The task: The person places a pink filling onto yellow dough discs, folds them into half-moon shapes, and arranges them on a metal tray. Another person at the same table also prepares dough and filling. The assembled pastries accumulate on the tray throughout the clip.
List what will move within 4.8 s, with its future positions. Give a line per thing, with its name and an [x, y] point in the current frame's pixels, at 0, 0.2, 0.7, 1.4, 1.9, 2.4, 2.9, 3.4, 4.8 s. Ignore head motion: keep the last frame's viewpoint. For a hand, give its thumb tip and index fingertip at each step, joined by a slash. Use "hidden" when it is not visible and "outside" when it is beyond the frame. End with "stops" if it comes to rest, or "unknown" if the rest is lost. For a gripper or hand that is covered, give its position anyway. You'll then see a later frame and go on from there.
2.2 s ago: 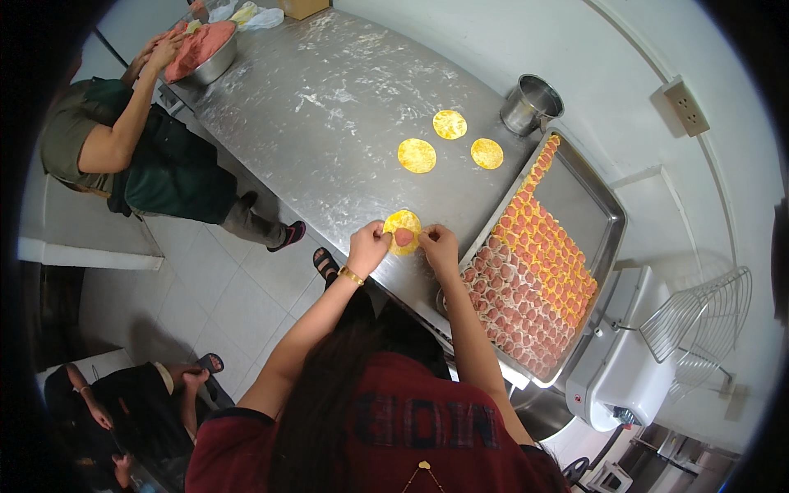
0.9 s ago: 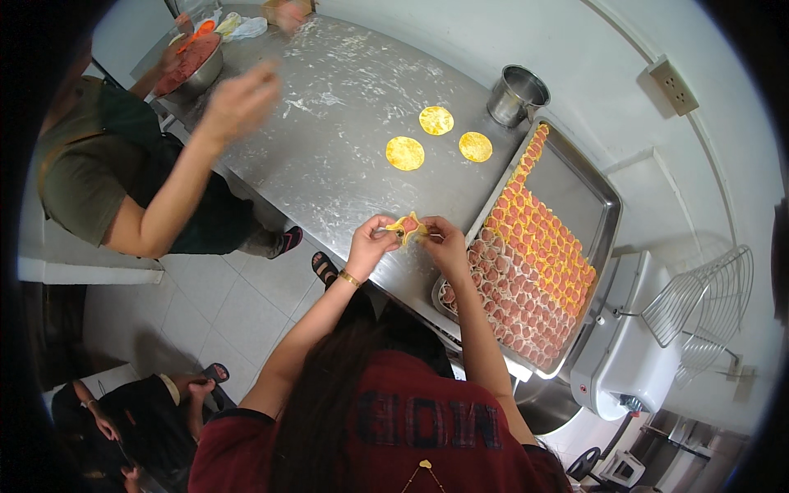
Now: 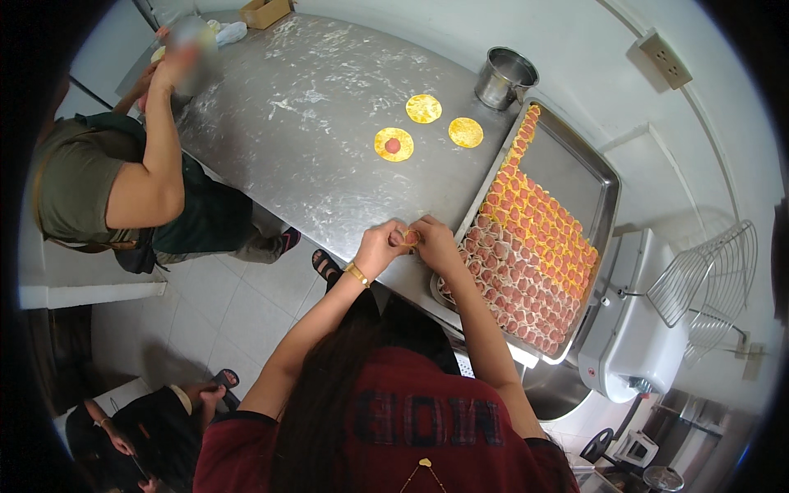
yellow dough wrapper with pink filling: [409, 237] [409, 240] [412, 237] [411, 233] [410, 232] [399, 233] [579, 217] [574, 229] [579, 231]
yellow dough wrapper with pink filling: [393, 144] [393, 144] [393, 144] [393, 144] [393, 144] [393, 144] [393, 144] [394, 145] [373, 193]
left hand: [409, 248]/[403, 233] [410, 249]/[404, 237] [416, 249]/[406, 237] [410, 242]/[403, 231] [406, 239]/[401, 228] [394, 235]/[392, 225] [364, 168]/[355, 168] [373, 162]/[360, 159] [352, 200]/[349, 203]
right hand: [418, 240]/[412, 231] [419, 238]/[415, 233] [420, 239]/[413, 231] [420, 235]/[414, 224] [421, 236]/[415, 224] [412, 236]/[404, 226] [570, 221]/[579, 213] [579, 232]/[577, 226] [581, 233]/[575, 224]

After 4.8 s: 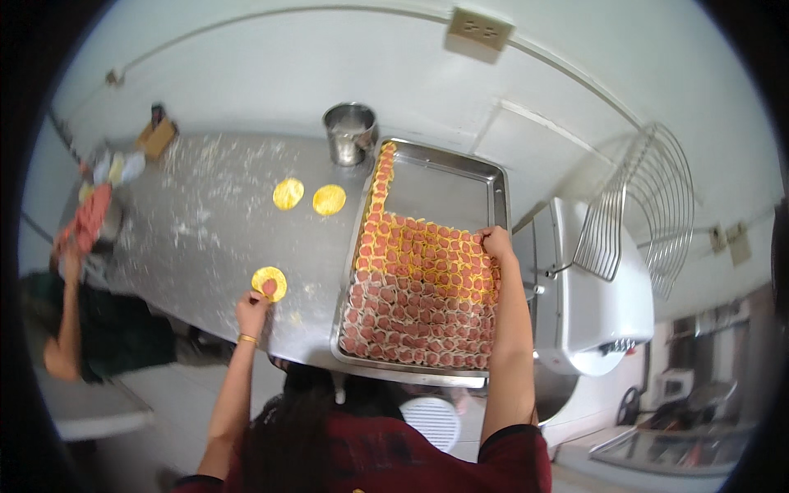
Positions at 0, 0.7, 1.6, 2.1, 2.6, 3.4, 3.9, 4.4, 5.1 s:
yellow dough wrapper with pink filling: [269, 285] [268, 300] [280, 310] [280, 305] [282, 304] [293, 312] stops
left hand: [261, 296]/[260, 299] [260, 304]/[261, 302] [269, 312]/[275, 306] [280, 312]/[279, 306] [287, 315]/[282, 306] [306, 317]/[296, 310] stops
right hand: [485, 238]/[477, 233] [494, 222]/[495, 211] [303, 300]/[299, 294] [298, 305]/[296, 295] [303, 308]/[299, 295] [310, 309]/[302, 304] [308, 306]/[300, 300] [311, 308]/[301, 302] [311, 312]/[299, 303]

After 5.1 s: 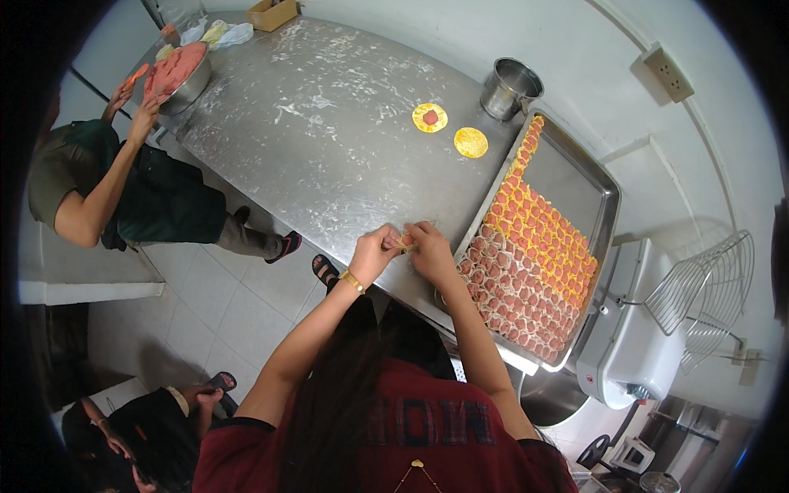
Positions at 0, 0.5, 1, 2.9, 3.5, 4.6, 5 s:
yellow dough wrapper with pink filling: [404, 242] [481, 237] [595, 244] hidden hidden hidden hidden
yellow dough wrapper with pink filling: [429, 117] [429, 117] [425, 118] [404, 204] [391, 234] stops
left hand: [402, 248]/[396, 239] [400, 159]/[396, 160] [405, 129]/[396, 128] [392, 200]/[394, 201] [373, 227]/[377, 223] [372, 231]/[371, 226] [380, 244]/[383, 230]
right hand: [414, 244]/[405, 231] [485, 248]/[486, 225] [592, 250]/[599, 240] [483, 209]/[481, 196] [411, 226]/[411, 220] [406, 237]/[410, 225] [400, 245]/[399, 232]

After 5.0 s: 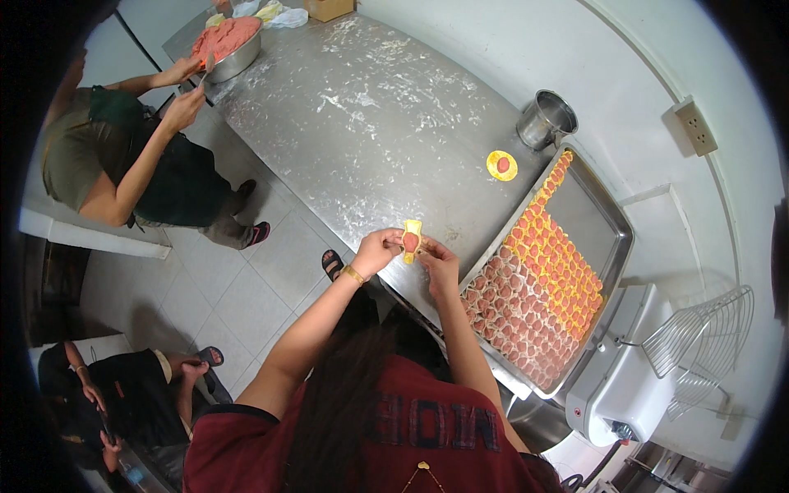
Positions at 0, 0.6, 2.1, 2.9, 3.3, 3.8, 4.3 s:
yellow dough wrapper with pink filling: [412, 242] [419, 228] [425, 251] [429, 250] [427, 245] [425, 244] [560, 244]
left hand: [400, 247]/[405, 235] [408, 234]/[406, 228] [423, 259]/[415, 247] [427, 255]/[422, 243] [425, 252]/[418, 243] [418, 249]/[413, 237] [400, 243]/[400, 240]
right hand: [419, 252]/[420, 239] [430, 241]/[432, 230] [436, 252]/[429, 241] [439, 253]/[434, 239] [438, 250]/[432, 234] [435, 251]/[429, 230] [555, 252]/[560, 238]

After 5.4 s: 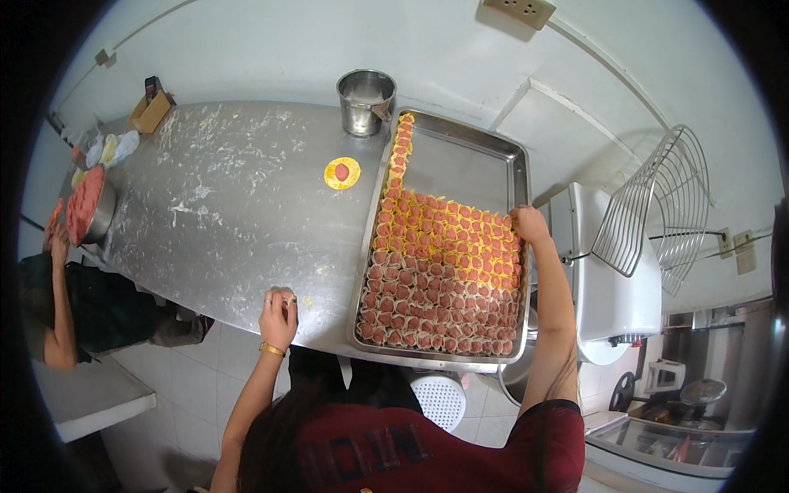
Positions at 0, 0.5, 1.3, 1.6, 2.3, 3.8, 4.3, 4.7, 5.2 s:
yellow dough wrapper with pink filling: [515, 222] [513, 221] [514, 204] [519, 207] [519, 218] hidden hidden hidden hidden
yellow dough wrapper with pink filling: [341, 173] [341, 173] [341, 173] [341, 173] [341, 173] [305, 269] [303, 273] [291, 277] [306, 284]
left hand: [290, 301]/[287, 298] [290, 300]/[287, 298] [283, 299]/[281, 297] [282, 299]/[279, 295] [288, 300]/[286, 296] [280, 299]/[277, 290] [288, 286]/[283, 286] [272, 280]/[280, 271] [288, 290]/[290, 282]
right hand: [514, 221]/[514, 218] [509, 221]/[514, 217] [514, 208]/[507, 199] [522, 215]/[514, 203] [518, 221]/[511, 212] [290, 313]/[293, 293] [325, 296]/[316, 279] [316, 278]/[318, 261] [320, 274]/[317, 271]

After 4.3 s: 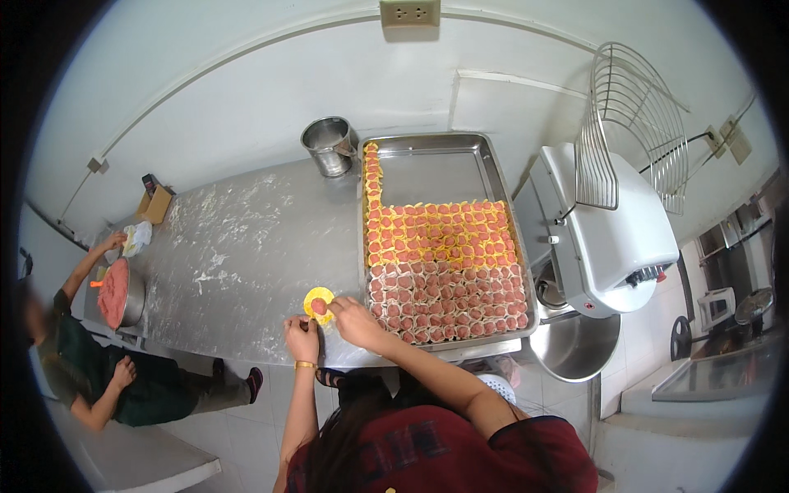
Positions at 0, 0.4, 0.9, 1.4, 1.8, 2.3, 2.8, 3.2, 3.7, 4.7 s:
yellow dough wrapper with pink filling: [319, 306] [310, 311] [325, 316] [320, 316] [312, 309] [327, 320] [335, 322] [335, 323] [327, 321] [273, 326]
left hand: [310, 321]/[306, 322] [294, 318]/[299, 309] [311, 324]/[311, 318] [318, 323]/[315, 314] [311, 321]/[305, 317] [332, 329]/[323, 324] [341, 328]/[330, 321] [343, 329]/[331, 325] [338, 321]/[330, 320] [272, 313]/[277, 308]
right hand: [341, 319]/[330, 307] [331, 306]/[329, 291] [337, 304]/[334, 303] [329, 315]/[326, 307] [327, 313]/[323, 303] [338, 317]/[330, 309] [344, 316]/[337, 314] [347, 319]/[335, 315] [339, 319]/[329, 311] [272, 339]/[259, 336]

